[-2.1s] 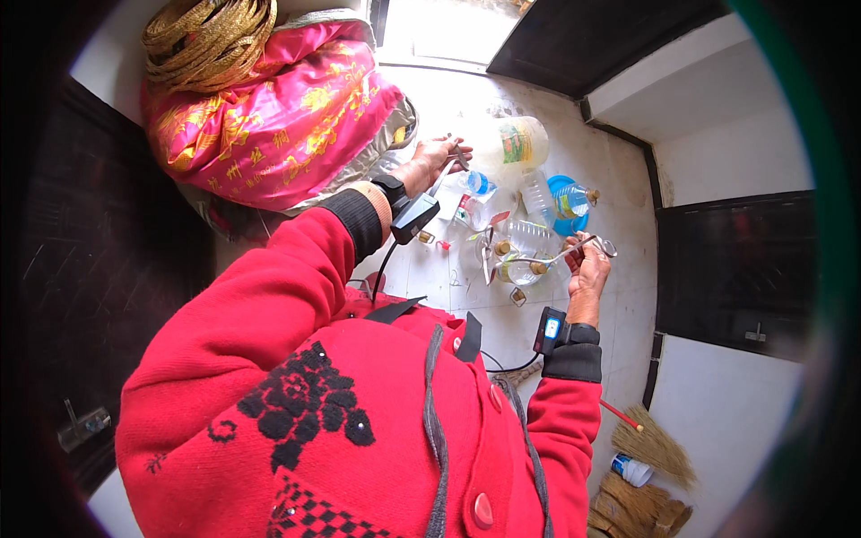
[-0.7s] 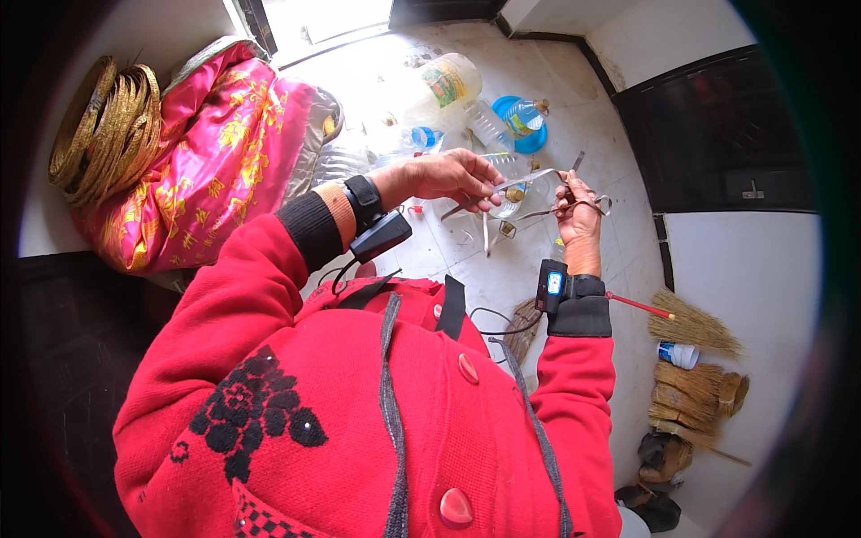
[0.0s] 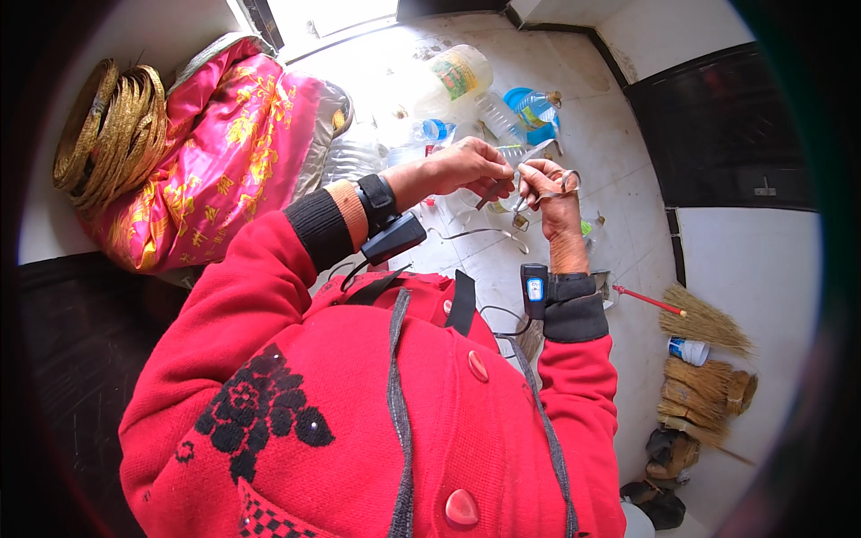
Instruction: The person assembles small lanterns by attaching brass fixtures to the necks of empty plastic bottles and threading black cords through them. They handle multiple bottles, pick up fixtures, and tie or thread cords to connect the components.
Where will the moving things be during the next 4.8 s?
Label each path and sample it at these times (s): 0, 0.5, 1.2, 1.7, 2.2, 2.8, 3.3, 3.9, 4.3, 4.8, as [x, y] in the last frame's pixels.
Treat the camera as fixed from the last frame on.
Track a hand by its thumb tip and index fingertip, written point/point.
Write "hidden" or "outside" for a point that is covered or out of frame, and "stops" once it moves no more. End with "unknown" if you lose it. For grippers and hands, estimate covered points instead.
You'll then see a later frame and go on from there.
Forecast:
long thin gray-brown strap: [519, 182] [524, 168] [522, 187] [516, 186] [511, 183] [506, 176] [518, 140] [504, 184] [546, 229] [550, 224]
left hand: [510, 171]/[511, 179] [511, 168]/[514, 171] [522, 154]/[524, 156] [524, 156]/[521, 162] [527, 151]/[523, 155] [526, 138]/[523, 150] [489, 121]/[502, 129] [444, 84]/[441, 83] [333, 77]/[333, 80] [431, 80]/[440, 82]
right hand: [524, 166]/[523, 169] [535, 169]/[535, 156] [523, 169]/[516, 170] [533, 161]/[527, 155] [537, 157]/[538, 157] [536, 155]/[539, 156] [556, 146]/[553, 146] [579, 162]/[581, 156] [634, 222]/[635, 223] [609, 175]/[610, 170]

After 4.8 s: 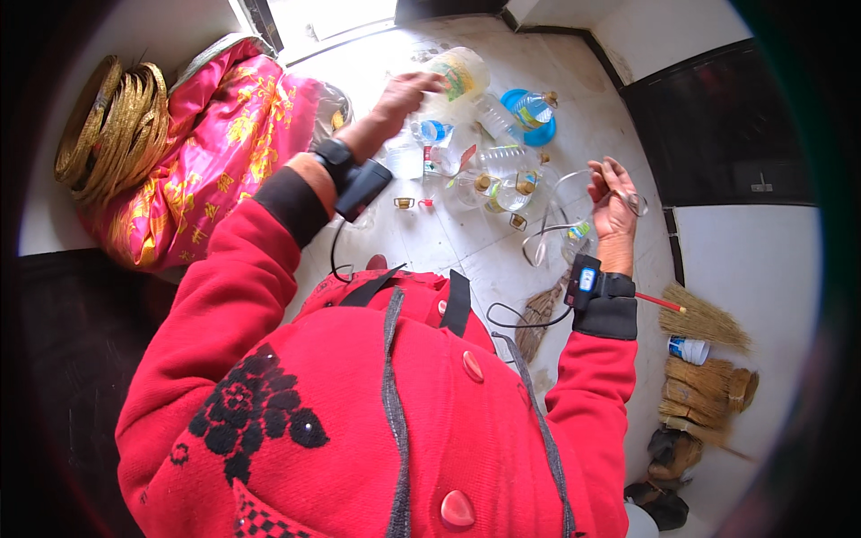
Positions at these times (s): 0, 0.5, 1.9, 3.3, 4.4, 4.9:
long thin gray-brown strap: [549, 215] [514, 210] [545, 158] [490, 154] [552, 149] [567, 172]
left hand: [431, 76]/[440, 78] [525, 146]/[524, 149] [420, 140]/[418, 145] [495, 117]/[507, 131] [565, 154]/[571, 156] [564, 167]/[563, 163]
right hand: [606, 165]/[606, 161] [578, 138]/[572, 137] [676, 179]/[670, 176] [650, 155]/[658, 145] [561, 159]/[559, 155] [569, 168]/[564, 162]

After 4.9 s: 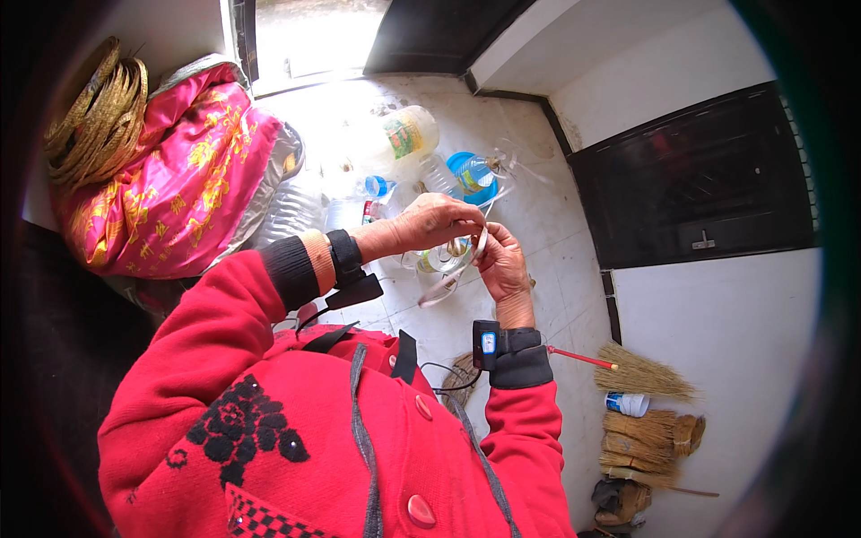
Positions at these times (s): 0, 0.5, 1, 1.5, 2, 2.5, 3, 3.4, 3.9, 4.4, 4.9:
long thin gray-brown strap: [482, 235] [481, 212] [332, 205] [412, 184] [419, 205] [556, 262] [519, 231] [504, 244] [455, 235] [457, 254] [468, 246]
left hand: [477, 230]/[477, 226] [464, 190]/[458, 187] [323, 101]/[319, 112] [447, 163]/[447, 177] [453, 183]/[456, 195] [362, 157]/[360, 161] [457, 270]/[473, 250] [465, 267]/[474, 261] [461, 224]/[454, 228] [463, 242]/[455, 240] [468, 244]/[463, 238]
right hand: [484, 231]/[481, 225] [543, 250]/[540, 249] [597, 419]/[593, 425] [548, 313]/[548, 308] [476, 251]/[471, 249] [559, 284]/[553, 284] [544, 264]/[539, 265] [532, 260]/[526, 261] [513, 260]/[515, 257] [477, 233]/[474, 228] [481, 236]/[475, 235]

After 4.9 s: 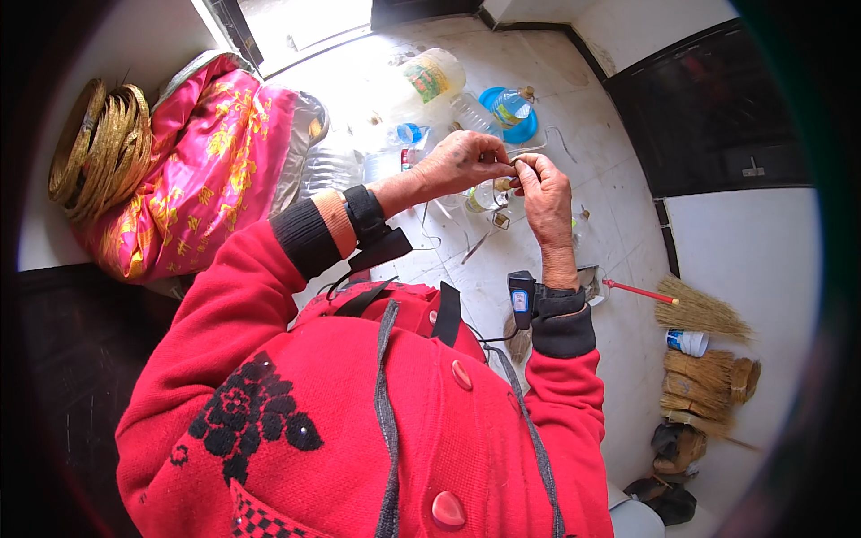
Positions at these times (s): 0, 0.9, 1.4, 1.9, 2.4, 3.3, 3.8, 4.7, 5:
long thin gray-brown strap: [509, 175] [502, 185] [504, 175] [515, 169] [505, 170] [498, 156] [511, 154] [495, 149] [479, 174]
left hand: [508, 172]/[502, 167] [502, 173]/[501, 162] [501, 174]/[501, 165] [497, 169]/[492, 162] [503, 183]/[495, 176] [491, 148]/[485, 160] [461, 118]/[455, 130] [395, 91]/[394, 101] [319, 83]/[321, 86]
right hand: [520, 163]/[514, 162] [515, 165]/[509, 166] [512, 167]/[508, 171] [538, 164]/[531, 164] [523, 163]/[516, 163] [550, 158]/[544, 154] [599, 171]/[593, 166] [657, 231]/[653, 232] [674, 286]/[673, 285]

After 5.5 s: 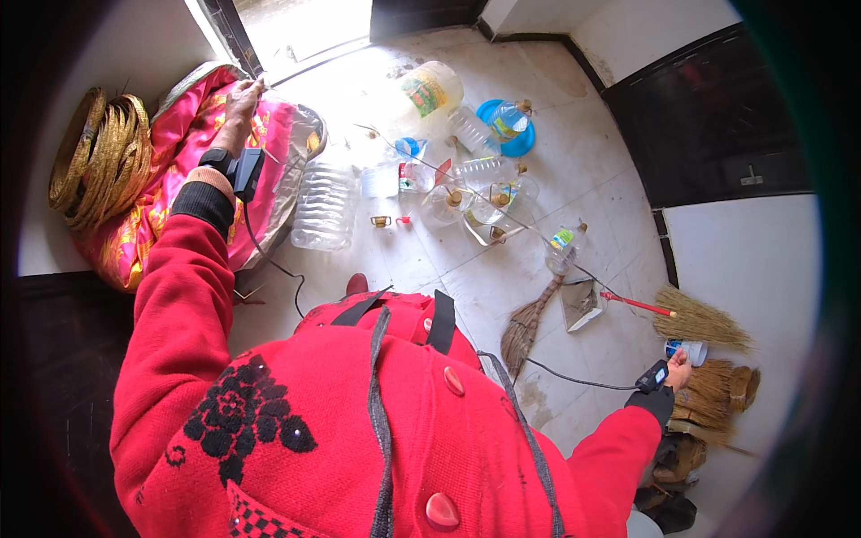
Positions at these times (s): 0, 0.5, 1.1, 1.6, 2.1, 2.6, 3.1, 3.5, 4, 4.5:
long thin gray-brown strap: [471, 192] [460, 110] [499, 150] [526, 138] [534, 128] [504, 130] [473, 116] [463, 123] [476, 141] [503, 166]
left hand: [264, 78]/[266, 84] [422, 66]/[422, 72] [514, 139]/[510, 138] [442, 205]/[442, 177] [453, 231]/[455, 212] [467, 175]/[468, 192] [444, 130]/[449, 143] [429, 123]/[438, 137] [478, 159]/[480, 174] [490, 174]/[483, 180]
right hand: [687, 357]/[684, 358] [597, 225]/[599, 218] [502, 166]/[489, 180] [593, 155]/[577, 164] [611, 149]/[592, 156] [617, 152]/[612, 145] [616, 163]/[616, 155] [624, 172]/[626, 165] [501, 150]/[498, 147] [497, 166]/[494, 167]

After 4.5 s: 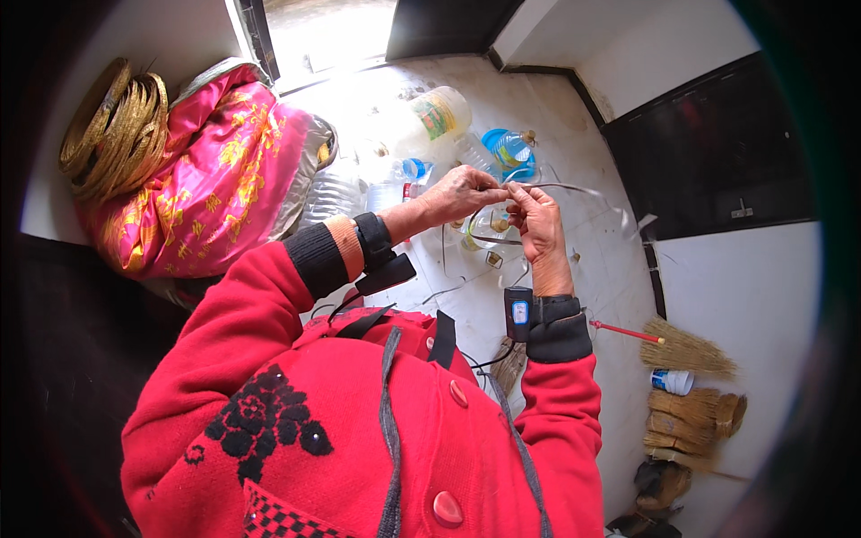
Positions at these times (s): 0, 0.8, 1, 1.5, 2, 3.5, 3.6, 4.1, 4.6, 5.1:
long thin gray-brown strap: [518, 187] [481, 200] [490, 201] [462, 229] [463, 243] [491, 190] [492, 190] [517, 205] [499, 162] [547, 178]
left hand: [507, 193]/[498, 199] [448, 154]/[450, 170] [412, 129]/[417, 140] [333, 93]/[339, 97] [280, 91]/[288, 90] [500, 212]/[500, 213] [502, 217]/[501, 215] [499, 220]/[497, 219] [491, 168]/[493, 172] [491, 180]/[494, 191]
right hand: [512, 186]/[509, 187] [526, 232]/[525, 238] [563, 266]/[561, 271] [618, 349]/[611, 348] [635, 395]/[631, 393] [520, 218]/[526, 201] [517, 216]/[521, 199] [539, 251]/[543, 251] [604, 403]/[609, 394] [611, 254]/[611, 244]

